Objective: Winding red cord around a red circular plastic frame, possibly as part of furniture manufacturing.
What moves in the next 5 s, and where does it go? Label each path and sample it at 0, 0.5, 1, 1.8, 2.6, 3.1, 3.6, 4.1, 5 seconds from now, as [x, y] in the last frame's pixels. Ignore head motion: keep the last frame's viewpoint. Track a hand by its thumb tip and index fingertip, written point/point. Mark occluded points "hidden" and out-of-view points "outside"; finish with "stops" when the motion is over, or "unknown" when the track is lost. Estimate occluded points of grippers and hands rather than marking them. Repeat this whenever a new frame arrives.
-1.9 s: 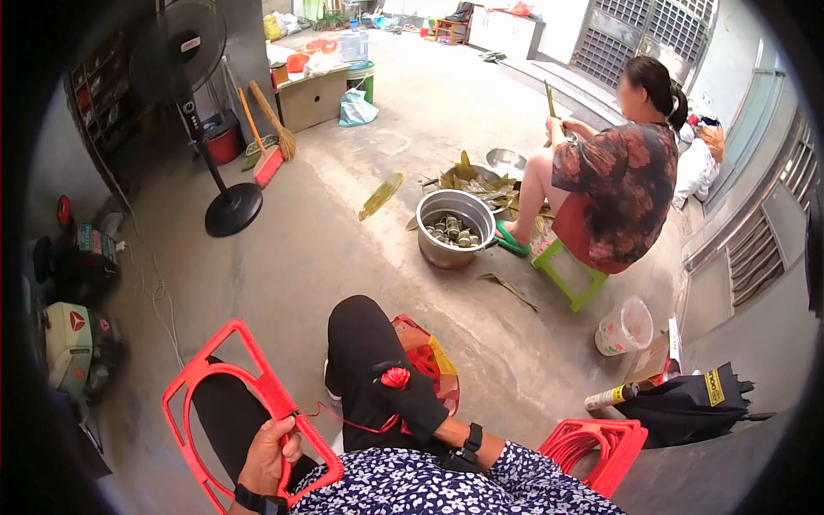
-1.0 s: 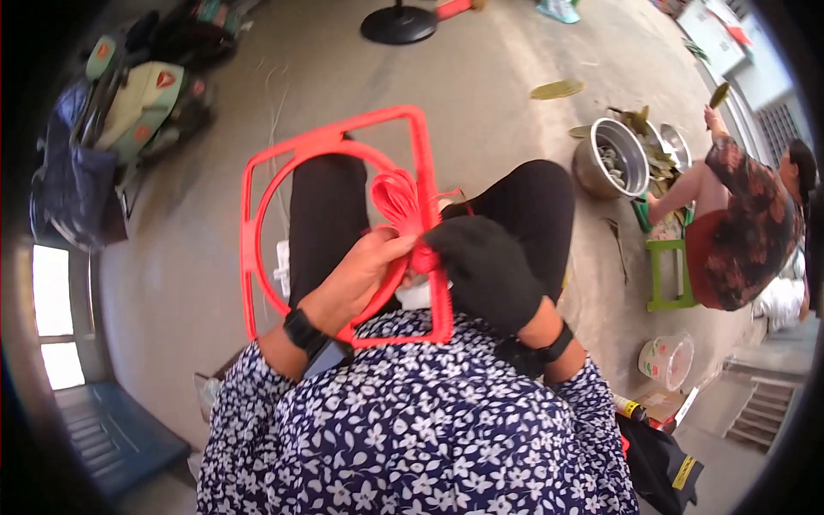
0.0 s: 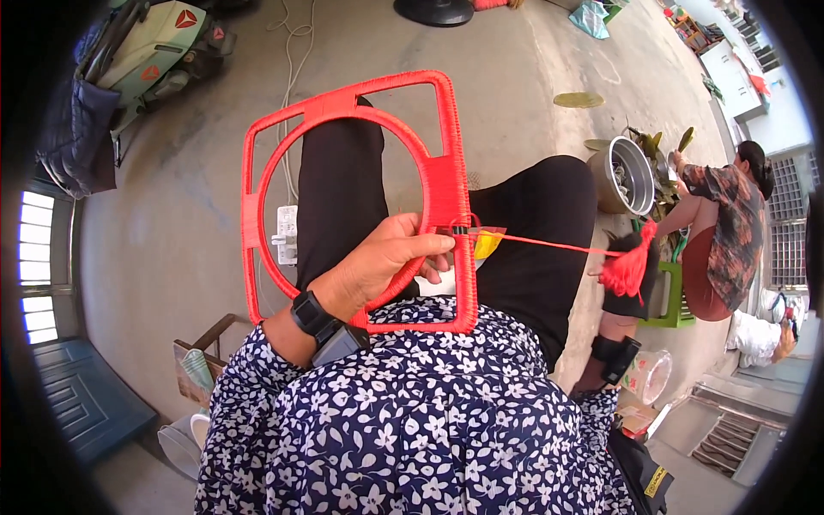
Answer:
bundle of red cord: [626, 268] [507, 246] [616, 242] [439, 254] [617, 228] [496, 261] [526, 235] [502, 251] [537, 243]
left hand: [453, 238]/[460, 239] [464, 238]/[459, 245] [455, 225]/[459, 239] [430, 199]/[460, 215] [455, 233]/[459, 251] [459, 232]/[464, 240] [455, 236]/[453, 230] [451, 251]/[454, 236] [453, 234]/[457, 246]
right hand: [643, 244]/[637, 236] [505, 221]/[495, 207] [617, 247]/[615, 226] [454, 245]/[452, 196] [616, 237]/[626, 225] [489, 247]/[481, 239] [532, 204]/[519, 215] [478, 244]/[481, 234] [530, 216]/[528, 208]

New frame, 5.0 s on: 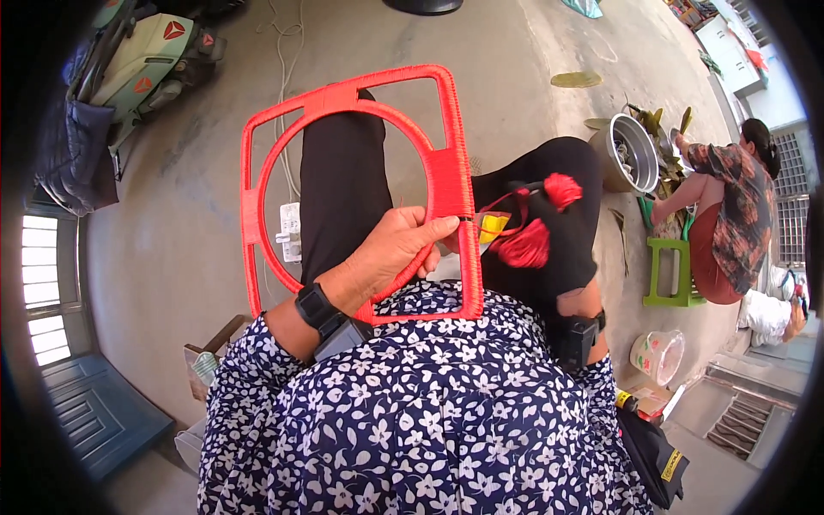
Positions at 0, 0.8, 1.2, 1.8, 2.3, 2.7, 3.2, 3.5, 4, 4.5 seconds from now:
bundle of red cord: [538, 224] [446, 177] [454, 200] [631, 228] [502, 244] [551, 236] [585, 220] [451, 265] [449, 225] [541, 206]
left hand: [452, 219]/[457, 232] [439, 197]/[454, 215] [460, 244]/[457, 222] [456, 233]/[461, 224] [459, 219]/[461, 225] [459, 223]/[460, 225] [453, 204]/[459, 219] [436, 180]/[465, 200] [428, 180]/[461, 195] [456, 228]/[462, 239]
right hand: [529, 197]/[527, 189] [485, 215]/[477, 180] [462, 250]/[452, 234] [620, 213]/[617, 199] [495, 219]/[485, 213] [574, 186]/[564, 209] [605, 193]/[597, 180] [469, 274]/[457, 239] [465, 223]/[471, 169] [574, 216]/[570, 200]

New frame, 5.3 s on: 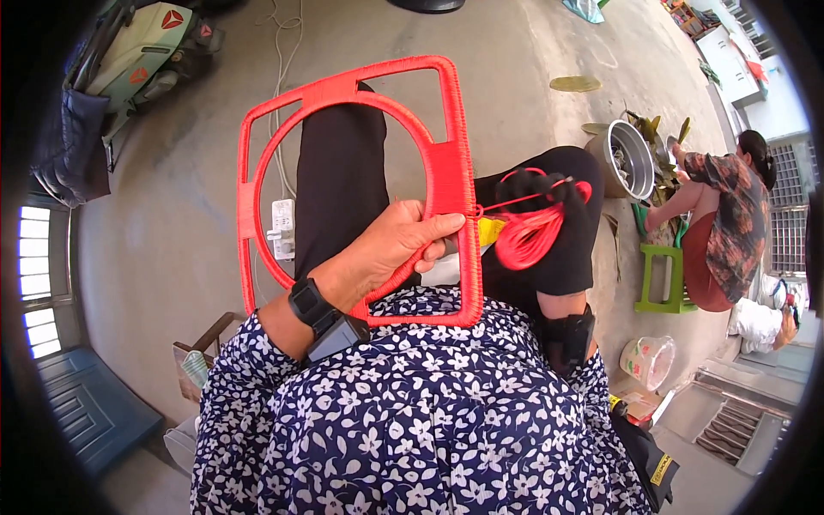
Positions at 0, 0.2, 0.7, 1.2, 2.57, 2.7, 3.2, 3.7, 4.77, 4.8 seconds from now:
red square frame with inner ring: [353, 193] [353, 194] [359, 186] [354, 170] [343, 161] [343, 162] [346, 160] [347, 159] [324, 179] [323, 178]
bundle of red cord: [536, 229] [535, 217] [527, 229] [544, 237] [495, 230] [495, 231] [498, 228] [498, 227] [485, 234] [484, 234]
left hand: [461, 216]/[467, 226] [462, 223]/[466, 229] [452, 216]/[447, 223] [450, 218]/[444, 216] [437, 207]/[431, 204] [437, 206]/[432, 204] [438, 204]/[434, 203] [439, 203]/[432, 202] [603, 437]/[606, 418] [602, 431]/[605, 413]
right hand: [572, 183]/[555, 184] [567, 166]/[563, 176] [531, 189]/[530, 211] [528, 199]/[532, 217] [490, 187]/[489, 203] [489, 188]/[490, 205] [491, 187]/[491, 202] [491, 186]/[492, 202] [470, 201]/[470, 211] [470, 200]/[469, 213]

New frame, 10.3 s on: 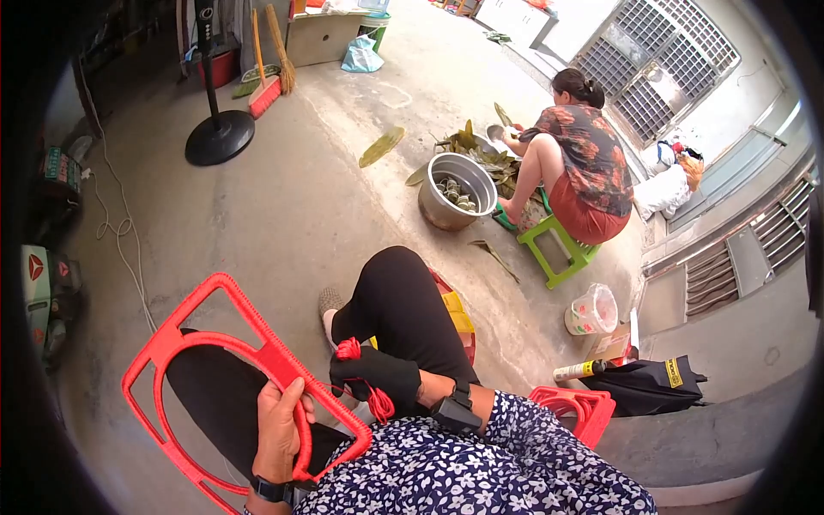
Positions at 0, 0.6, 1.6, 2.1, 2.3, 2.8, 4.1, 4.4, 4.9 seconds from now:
red square frame with inner ring: [234, 399] [233, 406] [231, 403] [180, 438] [166, 444] [172, 447] [230, 445] [229, 438] [226, 429]
bundle of red cord: [367, 384] [394, 350] [392, 338] [359, 460] [341, 460] [323, 376] hidden hidden [331, 376]
left hand: [298, 379]/[299, 377] [318, 386]/[314, 381] [321, 388]/[321, 387] [140, 434]/[162, 408] [137, 471]/[154, 435] [162, 490]/[174, 449] [242, 397]/[266, 379] [289, 424]/[303, 421] [280, 409]/[292, 421]
right hand: [334, 371]/[341, 387] [382, 309]/[379, 320] [379, 301]/[378, 307] [365, 470]/[331, 460] [355, 477]/[326, 474] [310, 387]/[299, 371] [307, 398]/[304, 392] [305, 402]/[304, 401] [267, 201]/[268, 190]

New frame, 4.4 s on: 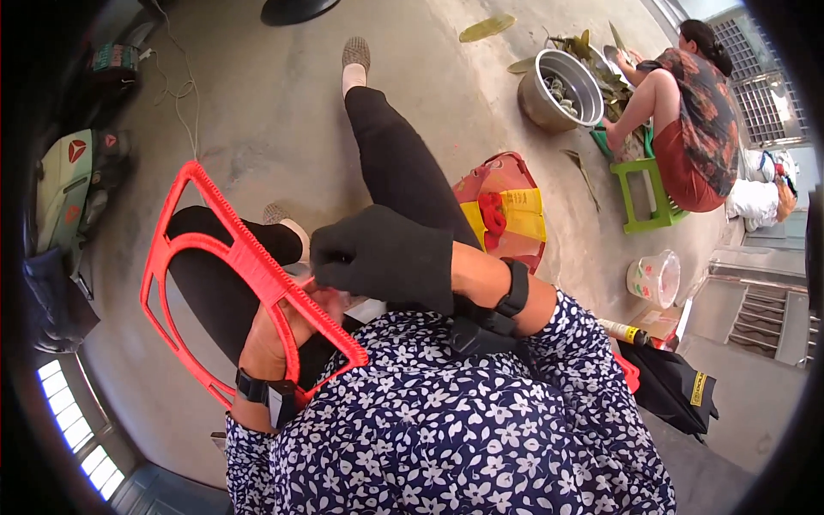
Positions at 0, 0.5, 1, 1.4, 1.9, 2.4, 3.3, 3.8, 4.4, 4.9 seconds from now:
red square frame with inner ring: [236, 296] [232, 285] [229, 282] [230, 285] [229, 281] [224, 291] [231, 297] [234, 293] stops
bundle of red cord: hidden [371, 243] [325, 248] [346, 225] [318, 260] [332, 265] hidden hidden hidden hidden
metal cutter with red string loop: hidden hidden hidden hidden [472, 140] [460, 71] [297, 242] [334, 238] [353, 249] [368, 221]
left hand: [306, 290]/[325, 289] [300, 271]/[310, 286] [307, 274]/[312, 285] [310, 276]/[310, 289] [305, 266]/[309, 286] [305, 261]/[294, 289] [303, 246]/[318, 260] [337, 267]/[343, 271] [303, 248]/[298, 249] [312, 249]/[320, 252]
right hand: [323, 265]/[324, 265] [348, 59]/[351, 49] [397, 103]/[371, 106] [475, 177]/[489, 178] [502, 131]/[496, 128] [524, 64]/[492, 38] [360, 310]/[359, 296] [341, 255]/[347, 257] [383, 218]/[378, 210] [382, 242]/[382, 242]

